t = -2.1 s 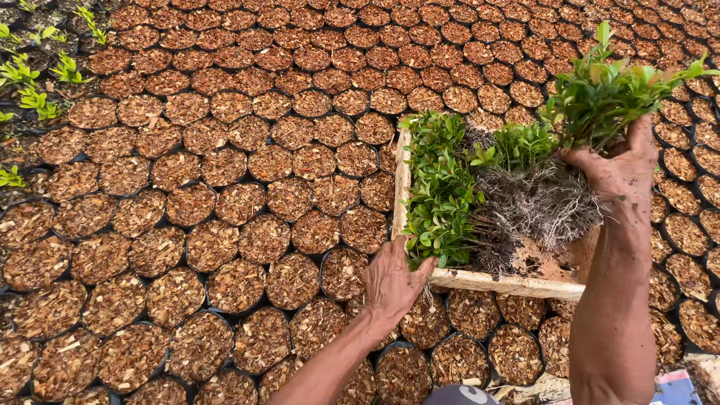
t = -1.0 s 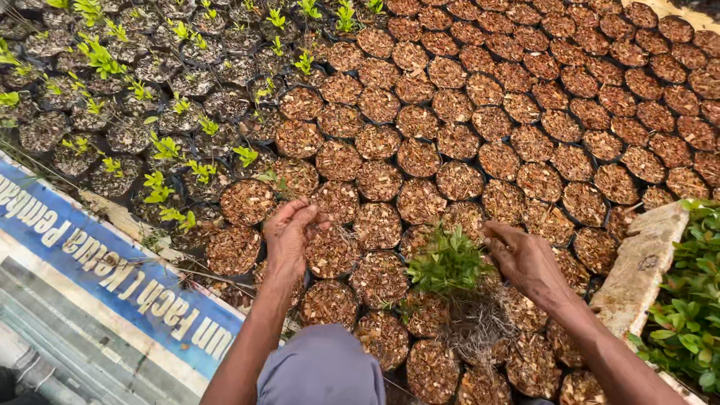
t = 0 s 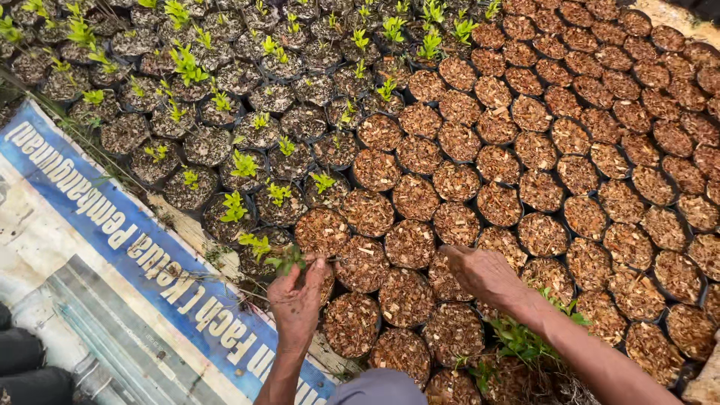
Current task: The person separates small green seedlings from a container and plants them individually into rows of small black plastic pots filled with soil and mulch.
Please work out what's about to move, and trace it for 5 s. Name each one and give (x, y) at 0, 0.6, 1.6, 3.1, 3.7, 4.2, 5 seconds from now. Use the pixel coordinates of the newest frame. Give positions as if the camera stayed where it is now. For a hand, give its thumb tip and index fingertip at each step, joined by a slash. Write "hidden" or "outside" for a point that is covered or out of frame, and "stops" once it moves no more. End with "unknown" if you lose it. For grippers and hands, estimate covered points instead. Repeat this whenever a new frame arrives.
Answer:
small green seedling: (292, 261) outside outside (308, 232) (357, 174) (408, 132) (486, 112)
left hand: (318, 266)/(318, 255) (275, 394)/(239, 374) (396, 337)/(385, 324) (316, 247)/(322, 245) (374, 208)/(380, 214) (414, 155)/(416, 153) (461, 132)/(455, 136)
right hand: (455, 260)/(441, 249) (596, 247)/(588, 224) (704, 253)/(695, 227) (575, 257)/(562, 234) (525, 272)/(513, 255) (534, 333)/(520, 309) (507, 262)/(506, 250)

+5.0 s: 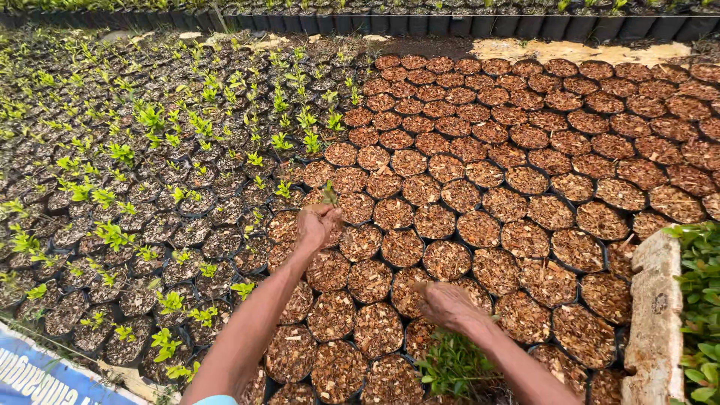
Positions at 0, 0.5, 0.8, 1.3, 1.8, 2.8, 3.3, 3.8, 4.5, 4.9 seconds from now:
small green seedling: (328, 196) (284, 168) (262, 169) (271, 165) (280, 159) (294, 162) (319, 171) (316, 161) stops
left hand: (340, 209)/(339, 213) (306, 180)/(305, 182) (289, 175)/(289, 172) (297, 176)/(298, 175) (304, 173)/(305, 174) (307, 176)/(312, 184) (329, 196)/(326, 198) (322, 185)/(325, 190) (391, 297)/(399, 296) (404, 336)/(414, 332)
right hand: (423, 304)/(422, 292) (410, 318)/(414, 309) (352, 217)/(347, 204) (339, 193)/(335, 186) (344, 199)/(339, 197) (343, 201)/(341, 203) (325, 186)/(327, 177) (329, 177)/(326, 167) (523, 362)/(523, 347) (496, 347)/(499, 356)

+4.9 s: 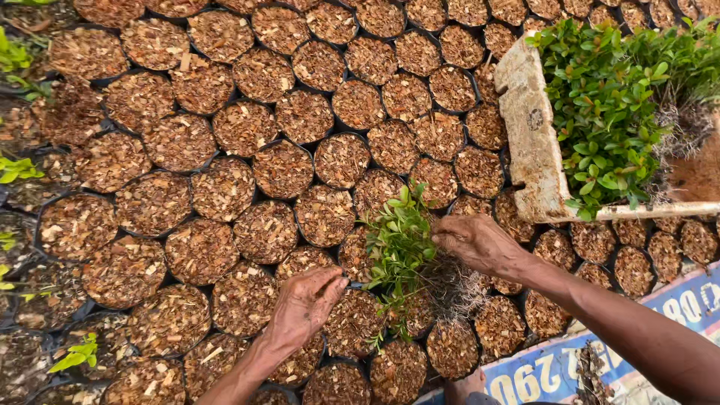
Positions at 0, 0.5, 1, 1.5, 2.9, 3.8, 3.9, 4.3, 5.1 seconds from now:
small green seedling: hidden (41, 275) outside outside (54, 88) (113, 84) (107, 82) (98, 84) (98, 84)
left hand: (342, 282)/(346, 268) (185, 245)/(177, 234) (36, 233)/(30, 224) (10, 118)/(11, 117) (111, 106)/(121, 112) (148, 118)/(156, 116) (147, 114)/(154, 111) (137, 109)/(145, 94) (160, 137)/(126, 113)
right hand: (434, 240)/(432, 242) (237, 165)/(227, 148) (143, 129)/(153, 99) (140, 126)/(151, 107) (141, 133)/(164, 125) (189, 132)/(188, 109) (161, 139)/(172, 98) (164, 96)/(159, 101) (424, 230)/(409, 226)

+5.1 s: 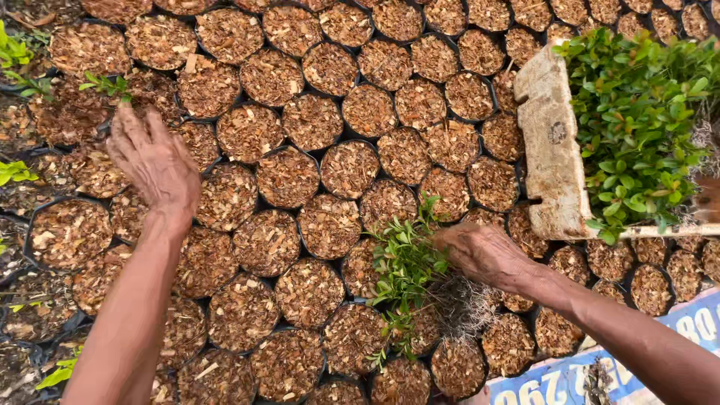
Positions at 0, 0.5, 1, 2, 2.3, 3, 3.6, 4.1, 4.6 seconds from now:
small green seedling: hidden (467, 235) (394, 235) (142, 167) (139, 166) (121, 159) (61, 130) (98, 111) (170, 74)
left hand: (172, 138)/(137, 113) (366, 286)/(377, 270) (372, 227)/(352, 208) (189, 172)/(181, 160) (194, 177)/(188, 164) (189, 176)/(176, 167) (137, 123)/(126, 123) (148, 104)/(147, 112) (191, 100)/(204, 110)
right hand: (446, 245)/(431, 239) (461, 243)/(452, 224) (386, 212)/(368, 198) (199, 121)/(216, 85) (192, 124)/(209, 83) (218, 128)/(232, 104) (226, 121)/(250, 114) (232, 142)/(247, 115) (210, 132)/(241, 116)

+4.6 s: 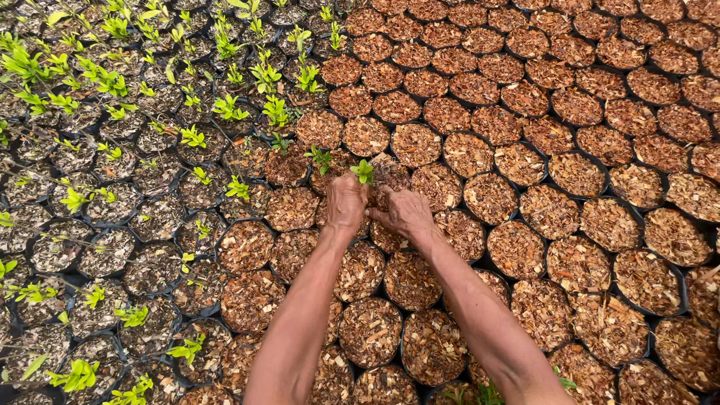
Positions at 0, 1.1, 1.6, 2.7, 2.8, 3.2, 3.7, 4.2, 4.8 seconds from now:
small green seedling: (363, 173) (387, 164) (384, 159) stops
small green seedling: hidden hidden hidden hidden hidden hidden (513, 381) (444, 362) (360, 191)
left hand: (361, 186)/(367, 195) (365, 201)/(378, 176) (370, 206)/(384, 180) outside/(475, 388) outside/(487, 394) outside/(493, 404) (508, 398)/(506, 379) (457, 362)/(452, 348) (379, 195)/(368, 188)
right hand: (363, 214)/(391, 209) (384, 180)/(405, 184) (380, 191)/(389, 165) outside outside outside outside/(512, 403) (484, 384)/(464, 365) (422, 207)/(439, 191)

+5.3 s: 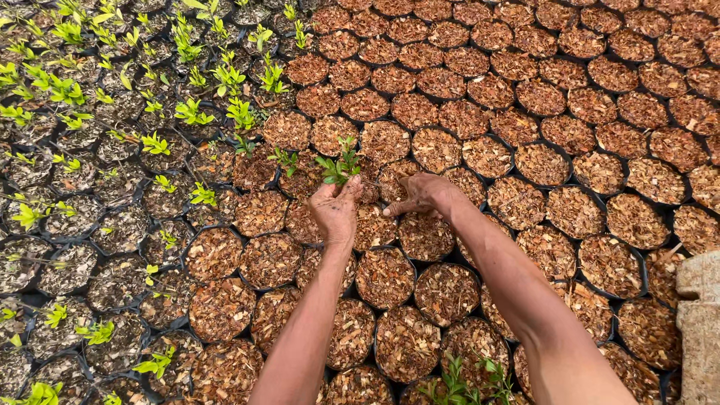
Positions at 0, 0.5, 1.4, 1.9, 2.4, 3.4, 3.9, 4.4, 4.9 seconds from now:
small green seedling: (336, 172) (347, 166) (399, 178) (413, 174) (394, 168) (420, 177) stops
small green seedling: hidden hidden hidden hidden hidden hidden (396, 351) (404, 337) (395, 335)
small green seedling: hidden hidden hidden hidden hidden hidden (501, 351) (466, 348) (447, 344)
left hand: (356, 183)/(349, 176) (364, 173)/(356, 171) (388, 190)/(394, 182) (390, 194)/(400, 180) (388, 198)/(396, 174) (436, 398)/(434, 376) (402, 374)/(390, 338) (412, 349)/(407, 328) (402, 347)/(397, 328)
right hand: (385, 216)/(408, 194) (387, 216)/(412, 209) (395, 215)/(410, 209) (388, 209)/(408, 199) (404, 180)/(402, 184) outside outside/(490, 383) outside/(463, 393) (458, 399)/(455, 383)

